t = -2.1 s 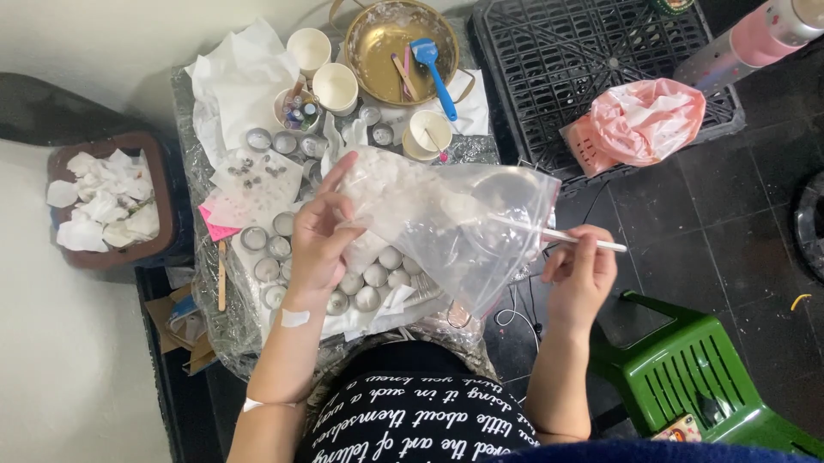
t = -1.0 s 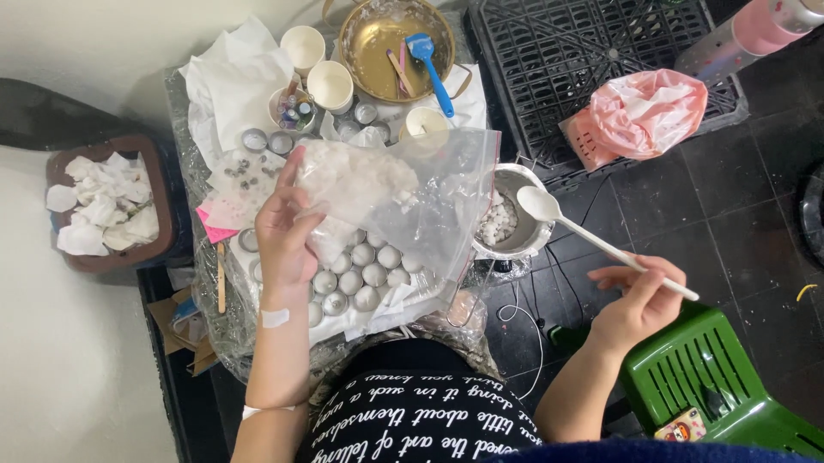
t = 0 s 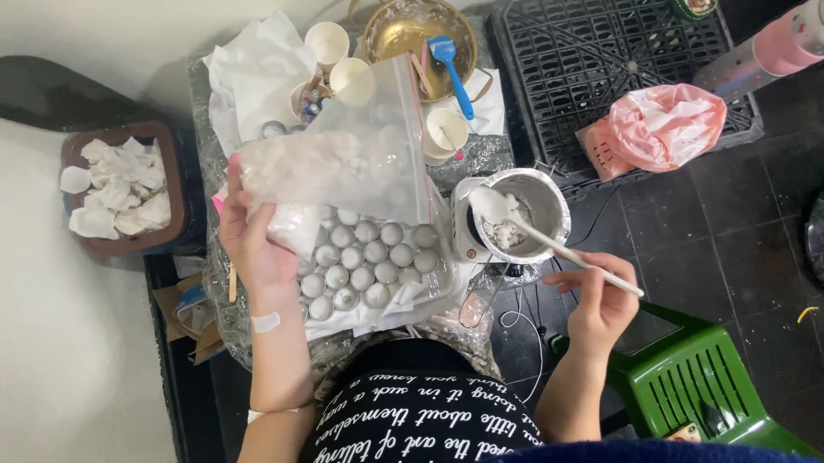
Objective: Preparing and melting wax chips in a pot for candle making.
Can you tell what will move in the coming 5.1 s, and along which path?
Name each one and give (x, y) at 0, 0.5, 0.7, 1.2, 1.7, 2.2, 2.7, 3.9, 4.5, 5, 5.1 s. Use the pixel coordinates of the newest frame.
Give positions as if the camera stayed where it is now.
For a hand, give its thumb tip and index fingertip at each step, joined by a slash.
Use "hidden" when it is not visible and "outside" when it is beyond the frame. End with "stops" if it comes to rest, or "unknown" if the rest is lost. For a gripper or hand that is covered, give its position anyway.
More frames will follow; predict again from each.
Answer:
clear zip bag of wax chips: (335, 161) (329, 150) (339, 151) (344, 143) (376, 133) outside (638, 23) (657, 63) stops
white plastic spoon: (551, 242) (487, 98) (450, 75) (434, 89) (430, 86) (423, 81) stops
blue silicone spatula: (453, 76) (453, 76) (453, 76) (453, 76) (453, 76) (453, 76) (453, 76) (430, 38) (388, 70) (423, 198) (440, 210)
left hand: (269, 204)/(255, 205) (275, 207)/(258, 214) (291, 203)/(274, 212) (298, 197)/(281, 205) (332, 190)/(313, 193) (497, 93)/(452, 20) (546, 137)/(533, 91) (411, 50)/(409, 40) (324, 89)/(328, 76) (328, 203)/(337, 191) (351, 219)/(358, 204)
right hand: (599, 267)/(594, 256) (521, 98)/(517, 88) (468, 67)/(470, 66) (459, 82)/(461, 68) (444, 138)/(453, 107) outside (701, 8)/outside (611, 188)/(647, 157) (558, 206)/(570, 180) (539, 234)/(550, 211) (555, 236)/(569, 220)

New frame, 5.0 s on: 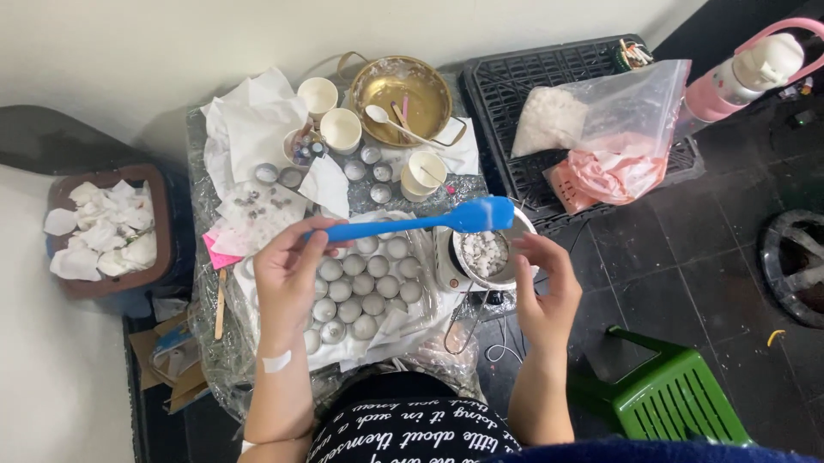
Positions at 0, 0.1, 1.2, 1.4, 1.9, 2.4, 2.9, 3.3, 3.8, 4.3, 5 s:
blue silicone spatula: (409, 224) (425, 234) (483, 263) (482, 263) (478, 259) (480, 259) (478, 260) (478, 261) (472, 261) (470, 262) (464, 262)
left hand: (322, 233)/(330, 222) (344, 247)/(350, 233) (427, 305)/(434, 307) (427, 305)/(434, 306) (415, 296)/(428, 299) (424, 300)/(434, 303) (416, 298)/(429, 301) (413, 298)/(427, 299) (412, 297)/(424, 299) (414, 296)/(424, 301) (409, 297)/(418, 302)
right hand: (516, 258)/(524, 237) (530, 260)/(541, 245) (521, 265)/(526, 257) (518, 265)/(523, 261) (532, 258)/(532, 252) (514, 260)/(520, 261) (533, 255)/(536, 256) (548, 251)/(549, 251) (516, 256)/(523, 240) (515, 249)/(520, 242) (529, 238)/(530, 234)

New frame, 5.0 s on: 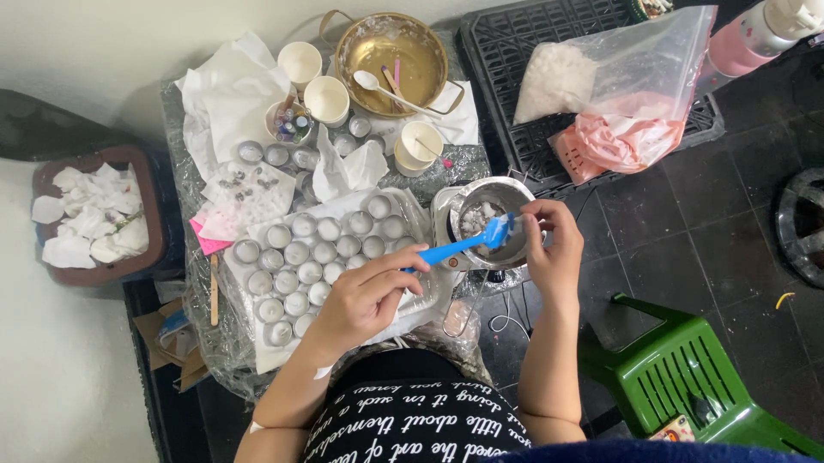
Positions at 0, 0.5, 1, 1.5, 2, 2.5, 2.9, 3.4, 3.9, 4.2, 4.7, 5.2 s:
right hand: (531, 212)/(532, 208) (505, 229)/(506, 213) (509, 222)/(512, 216) (532, 208)/(532, 200) (501, 225)/(503, 215) (503, 225)/(506, 218) (498, 223)/(506, 207) (519, 222)/(518, 212) (509, 218)/(515, 208) (505, 220)/(512, 213) (498, 229)/(506, 218) (499, 230)/(506, 217)

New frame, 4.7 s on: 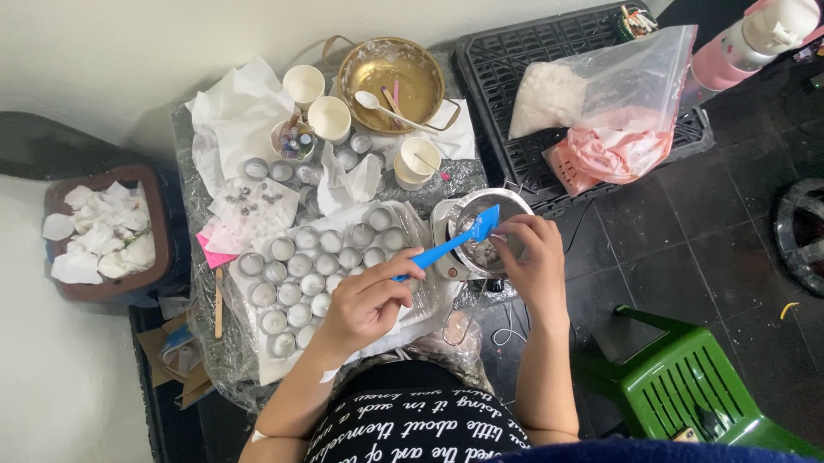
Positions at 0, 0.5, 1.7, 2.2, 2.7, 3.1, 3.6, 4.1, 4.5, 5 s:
left hand: (402, 285)/(401, 298) (401, 285)/(400, 298) (392, 275)/(394, 285) (418, 294)/(416, 302) (419, 291)/(419, 299) (415, 285)/(417, 293) (421, 288)/(419, 296) (412, 282)/(411, 294) (410, 280)/(406, 295) (404, 275)/(397, 289)
right hand: (495, 239)/(501, 228) (495, 240)/(501, 227) (515, 237)/(515, 220) (486, 229)/(491, 219) (495, 230)/(500, 227) (505, 234)/(501, 224) stops

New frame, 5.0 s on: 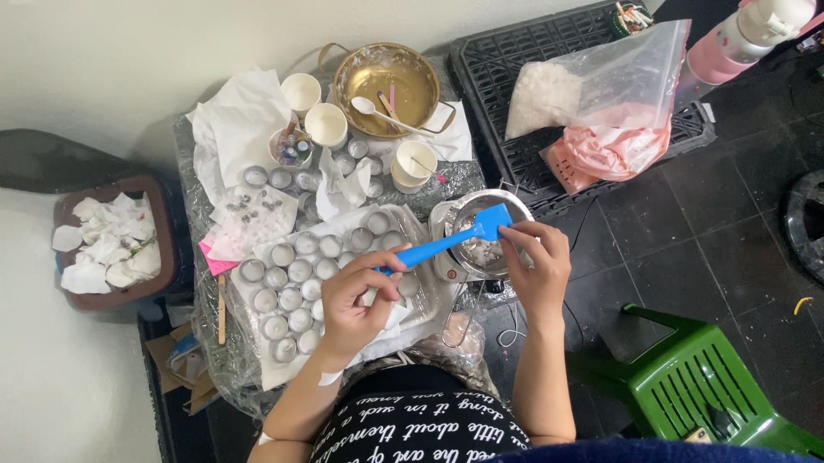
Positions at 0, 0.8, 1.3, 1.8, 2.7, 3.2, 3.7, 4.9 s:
blue silicone spatula: (445, 242) (435, 240) (437, 242) (443, 240) (525, 249) (534, 256) (547, 259) (552, 259)
left hand: (398, 279)/(391, 293) (383, 273)/(379, 286) (388, 276)/(384, 289) (406, 275)/(407, 284) (455, 291)/(446, 269) (458, 312)/(444, 269) (454, 304)/(450, 284) (460, 303)/(454, 296)
right hand: (503, 239)/(506, 227) (517, 235)/(522, 226) (501, 242)/(506, 234) (495, 244)/(509, 234) (557, 251)/(548, 245) (551, 260)/(550, 255) (577, 252)/(574, 252) (588, 256)/(582, 252)

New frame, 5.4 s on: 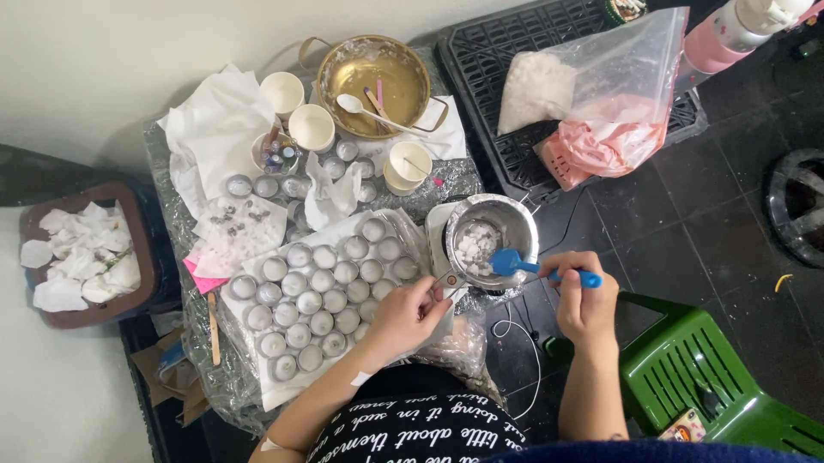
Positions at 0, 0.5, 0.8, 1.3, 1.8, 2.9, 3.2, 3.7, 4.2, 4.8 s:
blue silicone spatula: (543, 269) (533, 255) (550, 259) (543, 273) (523, 288) (520, 266) (537, 270) (523, 258) (538, 252) (530, 261)
left hand: (448, 304)/(436, 299) (449, 307)/(438, 303) (449, 306)/(437, 302) (451, 306)/(437, 299) (451, 307)/(438, 302) (448, 310)/(435, 303) (448, 306)/(433, 294) (448, 300)/(438, 271) stops
right hand: (559, 272)/(556, 274) (552, 269)/(557, 266) (561, 274)/(567, 264) (544, 291)/(547, 285) (535, 286)/(535, 285) (545, 275)/(549, 272) (559, 265)/(554, 267) (552, 259)/(547, 259) (544, 273)/(543, 256) (541, 246)/(538, 250)

